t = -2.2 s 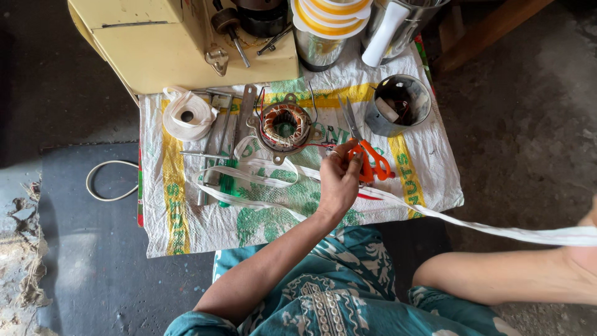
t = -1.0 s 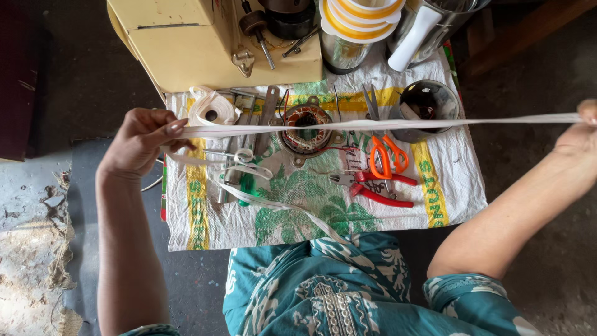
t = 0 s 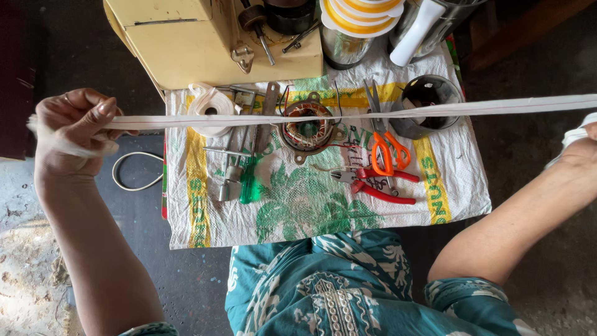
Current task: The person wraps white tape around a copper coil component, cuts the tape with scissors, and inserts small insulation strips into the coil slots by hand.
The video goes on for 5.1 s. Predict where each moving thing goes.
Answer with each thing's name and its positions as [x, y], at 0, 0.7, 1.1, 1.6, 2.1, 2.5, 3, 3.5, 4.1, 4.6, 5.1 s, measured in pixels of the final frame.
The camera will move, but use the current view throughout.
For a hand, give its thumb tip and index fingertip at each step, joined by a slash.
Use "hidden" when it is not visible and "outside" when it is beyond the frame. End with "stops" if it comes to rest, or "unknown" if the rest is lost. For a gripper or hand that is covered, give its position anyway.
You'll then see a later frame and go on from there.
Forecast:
white cloth tape strip: [345, 116] [351, 202] [377, 172] [377, 172] [379, 173] [386, 174] stops
left hand: [115, 99]/[114, 106] [284, 176]/[271, 162] [313, 166]/[311, 166] [307, 163]/[304, 164] [280, 142]/[281, 145] [277, 132]/[273, 127] [274, 123]/[280, 128] [284, 136]/[281, 141] [288, 153]/[265, 139] [285, 150]/[278, 137] [292, 131]/[298, 120]
right hand: outside [367, 139]/[376, 139] [313, 170]/[319, 177] [314, 174]/[319, 177] [315, 173]/[320, 180] [329, 163]/[329, 166] [336, 155]/[336, 160] [344, 137]/[344, 142] [333, 172]/[336, 178] [328, 167]/[333, 175] [328, 165]/[331, 172]

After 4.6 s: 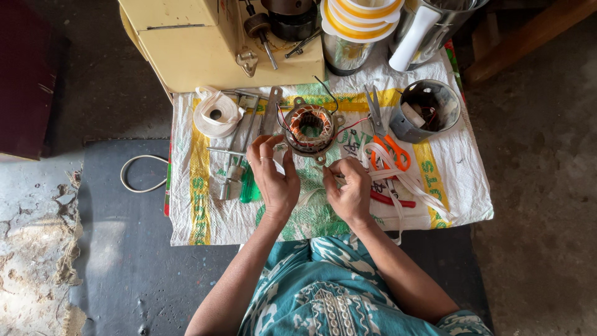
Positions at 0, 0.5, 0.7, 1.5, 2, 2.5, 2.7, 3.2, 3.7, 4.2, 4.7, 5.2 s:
white cloth tape strip: [384, 174] [385, 174] [385, 174] [386, 174] [383, 175] [335, 160] [328, 163] [351, 197] [346, 194] [339, 162] stops
left hand: [287, 151]/[279, 138] [293, 132]/[299, 122] [296, 132]/[302, 121] [313, 130]/[308, 133] [316, 129]/[305, 130] [314, 123]/[312, 115] [319, 121]/[315, 116] [313, 119]/[314, 112] [305, 120]/[307, 111] [313, 151]/[309, 128] [310, 151]/[307, 126] [315, 127]/[313, 113]
right hand: [328, 168]/[333, 176] [329, 167]/[332, 173] [330, 167]/[332, 174] [325, 160]/[331, 165] [315, 156]/[326, 156] [322, 156]/[337, 147] [338, 147]/[337, 138] [326, 134]/[320, 123] [317, 132]/[313, 124] [317, 128]/[313, 126] [314, 110]/[314, 110] [313, 105]/[316, 105]

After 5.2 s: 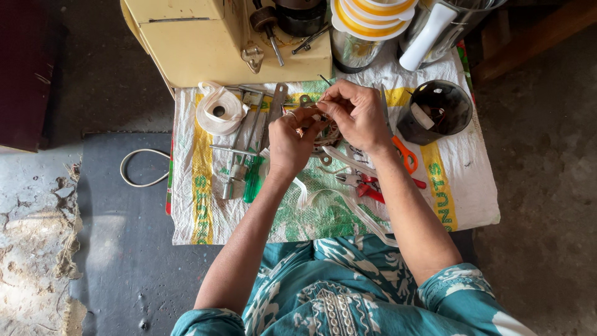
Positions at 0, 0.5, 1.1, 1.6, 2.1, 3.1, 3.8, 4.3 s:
white cloth tape strip: [343, 159] [342, 157] [335, 156] [328, 154] stops
left hand: [321, 124]/[318, 111] [316, 119]/[316, 107] [349, 169]/[339, 168] [341, 150]/[344, 168] [330, 160]/[336, 164] [331, 165]/[331, 179] [327, 163]/[335, 177] [326, 162]/[336, 175]
right hand: [319, 102]/[323, 102] [320, 125]/[317, 113] [311, 107]/[317, 107] [306, 124]/[306, 121] [315, 109]/[318, 109] [314, 93]/[320, 95] [318, 117]/[321, 97] [323, 136]/[323, 125]

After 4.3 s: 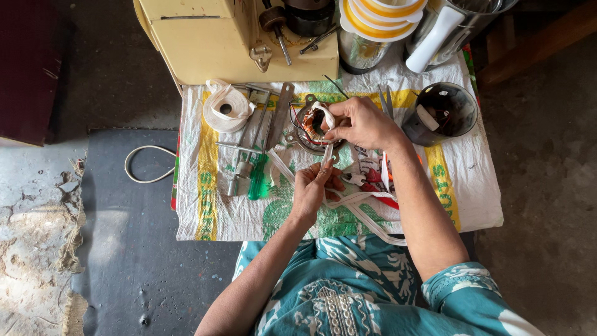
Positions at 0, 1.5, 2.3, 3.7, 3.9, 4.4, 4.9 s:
white cloth tape strip: [327, 155] [340, 151] [341, 158] [323, 159] stops
left hand: [329, 162]/[339, 175] [336, 167]/[340, 176] [342, 170]/[342, 176] [321, 173]/[321, 176] [321, 171]/[321, 175] [326, 179]/[326, 180] [331, 172]/[325, 177]
right hand: [327, 136]/[327, 125] [347, 90]/[362, 87] [330, 123]/[336, 123] [322, 139]/[325, 129] [326, 134]/[329, 131] [321, 120]/[320, 119] [320, 111]/[330, 113]

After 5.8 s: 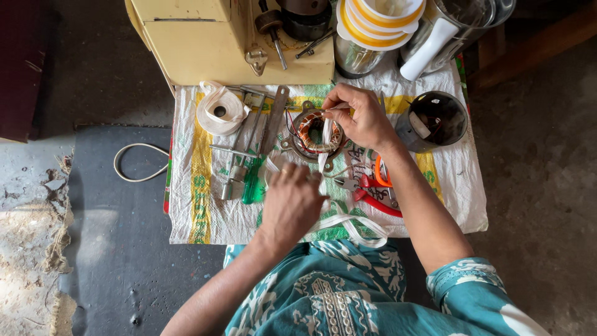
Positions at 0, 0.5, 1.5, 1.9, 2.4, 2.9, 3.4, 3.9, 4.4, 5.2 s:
white cloth tape strip: [323, 161] [323, 174] [322, 171] [323, 167] [324, 139] [323, 116] [323, 99] [329, 109] [325, 117] [325, 121]
left hand: [321, 193]/[317, 179] [324, 137]/[321, 128] [319, 137]/[322, 130] [319, 130]/[321, 122] [318, 109]/[319, 104] [314, 69]/[314, 65] [312, 22]/[312, 17] [334, 124]/[312, 120] [325, 132]/[318, 126] [328, 136]/[319, 128]
right hand: [325, 113]/[329, 108] [344, 120]/[345, 115] [328, 160]/[332, 163] [328, 160]/[333, 163] [329, 162]/[333, 165] [328, 162]/[335, 166] [326, 161]/[334, 165] [323, 175]/[333, 173] [368, 181]/[364, 176] [340, 160]/[337, 158]

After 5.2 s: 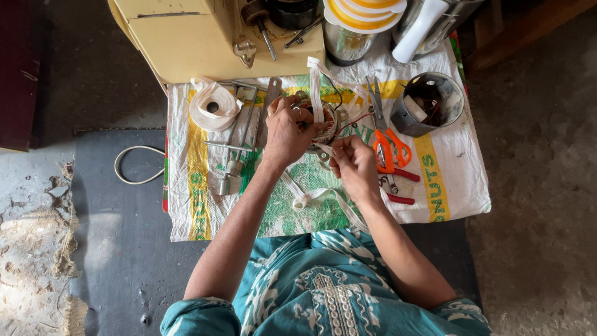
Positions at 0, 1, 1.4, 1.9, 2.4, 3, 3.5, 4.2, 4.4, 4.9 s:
left hand: [322, 127]/[313, 119] [324, 122]/[316, 116] [320, 113]/[313, 108] [320, 98]/[309, 106] [314, 66]/[303, 70] [316, 58]/[285, 42] [327, 121]/[315, 119] [319, 123]/[309, 116] stops
right hand: [335, 151]/[333, 150] [327, 160]/[333, 162] [324, 157]/[331, 163] [324, 157]/[331, 163] [323, 158]/[329, 161] [322, 158]/[330, 158] [328, 155]/[330, 161] [329, 155]/[331, 158] [325, 153]/[327, 158] [322, 156]/[326, 165]

